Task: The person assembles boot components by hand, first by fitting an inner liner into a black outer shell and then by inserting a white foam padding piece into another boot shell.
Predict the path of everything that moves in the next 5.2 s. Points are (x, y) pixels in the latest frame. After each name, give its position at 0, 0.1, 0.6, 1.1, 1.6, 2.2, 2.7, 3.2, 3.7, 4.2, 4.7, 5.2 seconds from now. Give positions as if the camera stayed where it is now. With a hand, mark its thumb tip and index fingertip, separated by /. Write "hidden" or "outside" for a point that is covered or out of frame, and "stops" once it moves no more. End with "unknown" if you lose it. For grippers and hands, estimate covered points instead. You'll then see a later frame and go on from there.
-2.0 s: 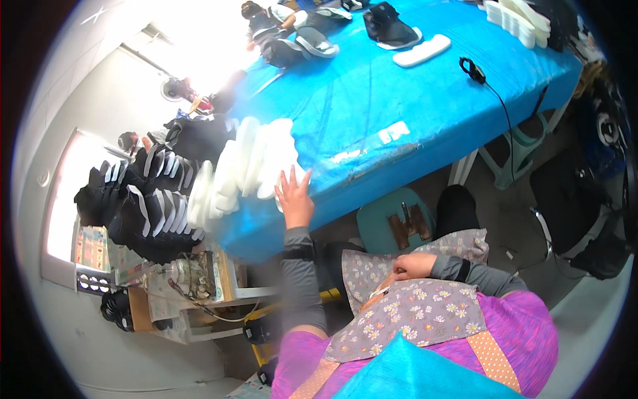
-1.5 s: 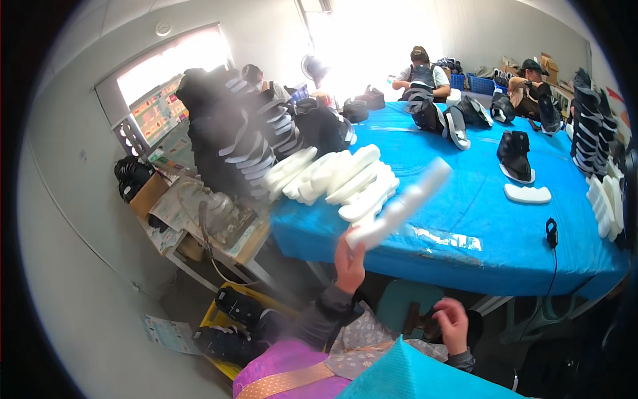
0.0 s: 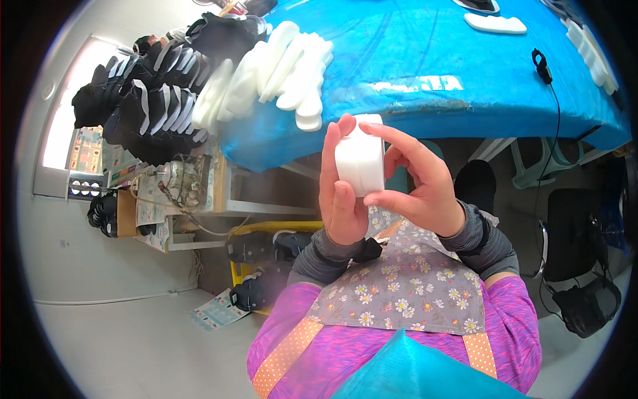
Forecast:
white foam padding piece: (360, 158) (361, 158) (372, 149) (405, 116) (385, 10) outside outside (453, 15) (486, 94) (476, 66) (316, 80) (407, 65)
black boot shell with white trim: outside outside outside outside outside outside outside (407, 26) (433, 70) (401, 81) (401, 103) (407, 104)
left hand: (335, 189)/(330, 122) (336, 188)/(331, 121) (325, 203)/(335, 120) (377, 129)/(354, 79) (354, 98)/(350, 84) (358, 101)/(353, 86) (355, 100)/(349, 88) (352, 92)/(346, 82) (371, 37)/(376, 41) (362, 81)/(346, 79) (372, 95)/(359, 95) (378, 104)/(354, 95)
right hand: (367, 206)/(372, 130) (368, 203)/(375, 129) (368, 192)/(373, 126) (421, 129)/(420, 106) (397, 8)/(397, 4) outside outside (472, 17)/(457, 10) (498, 101)/(491, 90) (493, 74)/(488, 71) (333, 70)/(339, 62) (425, 68)/(426, 50)

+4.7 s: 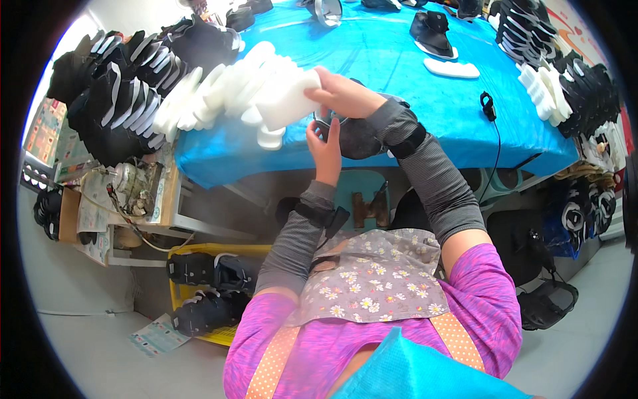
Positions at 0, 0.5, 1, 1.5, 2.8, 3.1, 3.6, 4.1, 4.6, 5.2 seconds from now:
white foam padding piece: (289, 100) (368, 98) (359, 120) (359, 122) (357, 125) (347, 128) (343, 134) (343, 137) (349, 132) (349, 127)
black boot shell with white trim: (359, 132) (365, 132) (369, 135) (368, 137) (367, 137) (358, 120) (365, 115) (371, 116) (377, 115) (380, 117)
left hand: (334, 121)/(320, 120) (339, 130)/(316, 119) (344, 141)/(321, 121) (344, 142)/(323, 121) (347, 146)/(325, 123) (333, 134)/(322, 131) (331, 134)/(322, 123) (330, 134)/(326, 117) (340, 131)/(343, 105) (341, 117)/(354, 90)
right hand: (307, 93)/(311, 86) (387, 101)/(390, 85) (382, 120)/(374, 101) (383, 122)/(373, 105) (382, 124)/(371, 108) (375, 127)/(360, 112) (368, 131)/(357, 118) (368, 137)/(361, 122) (367, 132)/(365, 117) (367, 128)/(365, 115)

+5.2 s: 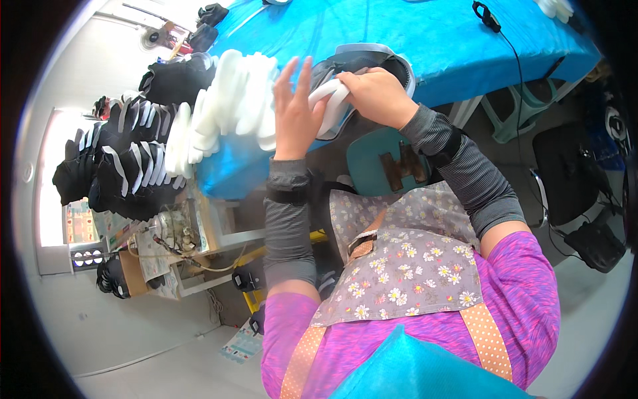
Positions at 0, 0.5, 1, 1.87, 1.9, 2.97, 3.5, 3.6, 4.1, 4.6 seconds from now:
white foam padding piece: (330, 102) (329, 100) (321, 90) (317, 94) (319, 92) (318, 92) (318, 91) (320, 92) (321, 96) (305, 147)
black boot shell with white trim: (359, 76) (362, 82) (357, 99) (360, 102) (361, 101) (363, 100) (364, 99) (365, 98) (369, 81) (351, 100)
left hand: (317, 96)/(312, 63) (320, 89)/(327, 71) (311, 79)/(301, 69) (322, 133)/(317, 119) (322, 133)/(319, 115) (346, 115)/(325, 80) (343, 106)/(333, 91) (348, 103)/(336, 88) (355, 108)/(341, 109) (337, 158)/(324, 147)
right hand: (353, 92)/(343, 81) (348, 90)/(344, 80) (337, 83)/(338, 75) (340, 91)/(337, 82) (340, 92)/(337, 83) (344, 90)/(337, 86) (347, 94)/(342, 91) (348, 91)/(341, 88) (397, 47)/(402, 43) (376, 63)/(373, 70)

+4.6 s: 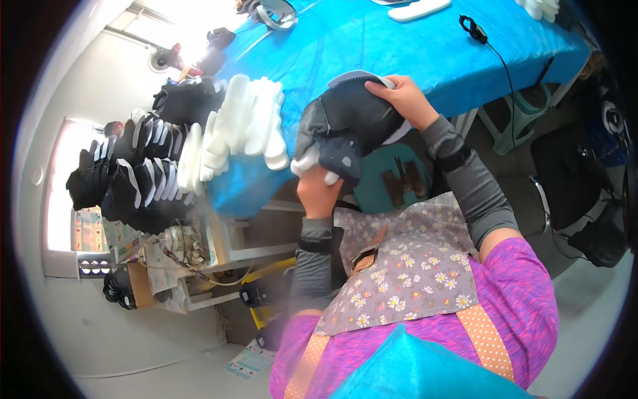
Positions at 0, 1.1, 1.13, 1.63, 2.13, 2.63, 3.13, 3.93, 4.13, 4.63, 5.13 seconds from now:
white foam padding piece: (310, 163) (257, 161) (261, 161) (323, 161) (383, 163) (429, 108) (402, 107) (377, 180) (390, 201) (412, 176) (407, 157)
black boot shell with white trim: (351, 120) (334, 126) (334, 129) (400, 173) (383, 147) (442, 147) (427, 142) (422, 172) (416, 195) (431, 171) (420, 151)
left hand: (340, 174)/(328, 164) (273, 159)/(274, 157) (261, 165)/(266, 162) (245, 183)/(304, 190) (293, 155)/(311, 156) (343, 151)/(346, 135) (333, 146)/(341, 173) (363, 227)/(356, 248) (367, 232)/(360, 249) (395, 244)/(396, 233) (411, 210)/(389, 218)
right hand: (371, 84)/(370, 91) (412, 103)/(406, 114) (421, 97)/(411, 106) (509, 98)/(487, 92) (501, 95)/(489, 94) (520, 86)/(501, 71) (514, 90)/(502, 77) (426, 194)/(414, 183) (425, 200)/(409, 183) (437, 180)/(422, 158) (425, 164)/(414, 148)

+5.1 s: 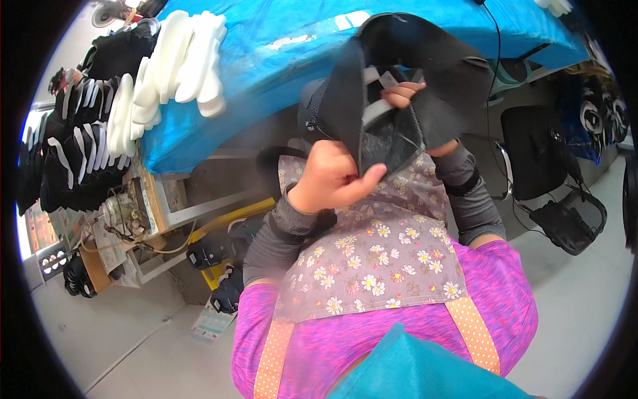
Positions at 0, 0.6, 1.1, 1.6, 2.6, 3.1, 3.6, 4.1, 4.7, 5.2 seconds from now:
white foam padding piece: (376, 105) (345, 86) hidden hidden hidden hidden hidden hidden hidden hidden
black boot shell with white trim: (394, 100) (373, 90) (371, 108) (370, 118) (367, 117) (365, 125) (364, 119) (360, 110) stops
left hand: (377, 171)/(350, 179) (331, 117)/(345, 85) (344, 100)/(341, 87) (347, 93)/(338, 93) (349, 93)/(341, 94) (351, 94)/(346, 98) (353, 93)/(348, 95) (351, 93)/(345, 91) (355, 91)/(350, 94) (360, 90)/(350, 92)
right hand: (396, 116)/(385, 95) (380, 112)/(366, 97) (363, 99)/(369, 100) (358, 93)/(369, 100) (358, 95)/(365, 104) (359, 93)/(364, 104) (358, 91)/(365, 100) (360, 91)/(367, 102) (364, 88)/(369, 103) (368, 85)/(370, 100)

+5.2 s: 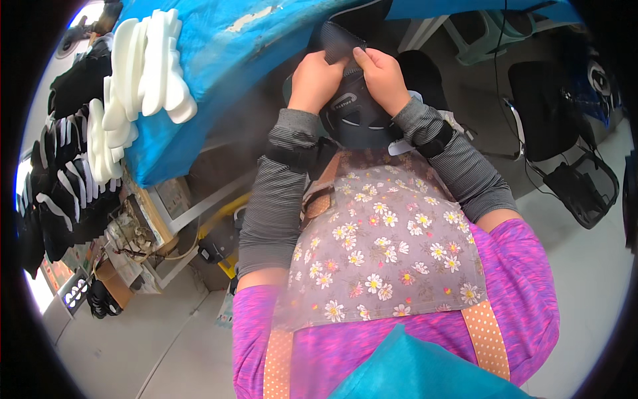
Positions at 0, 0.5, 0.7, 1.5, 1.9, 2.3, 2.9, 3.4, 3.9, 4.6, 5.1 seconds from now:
black boot shell with white trim: (354, 85) (352, 85) (352, 88) (355, 80) (341, 93) (335, 96) (331, 88) (346, 94) (351, 91) stops
left hand: (345, 59)/(335, 62) (340, 63)/(336, 63) (342, 62)/(340, 65) (306, 79)/(308, 75) (287, 85)/(287, 86) (304, 99)/(318, 91) (287, 150)/(280, 129) (333, 72)/(308, 92) (346, 41)/(321, 50) (347, 53)/(330, 62) (341, 47)/(321, 59)
right hand: (354, 53)/(359, 69) (347, 59)/(356, 71) (347, 57)/(356, 72) (386, 118)/(381, 118) (381, 96)/(365, 86) (380, 92)/(361, 89) (386, 87)/(369, 83) (394, 99)/(367, 88) (386, 90)/(363, 84) (392, 97)/(366, 91) (379, 97)/(362, 89)

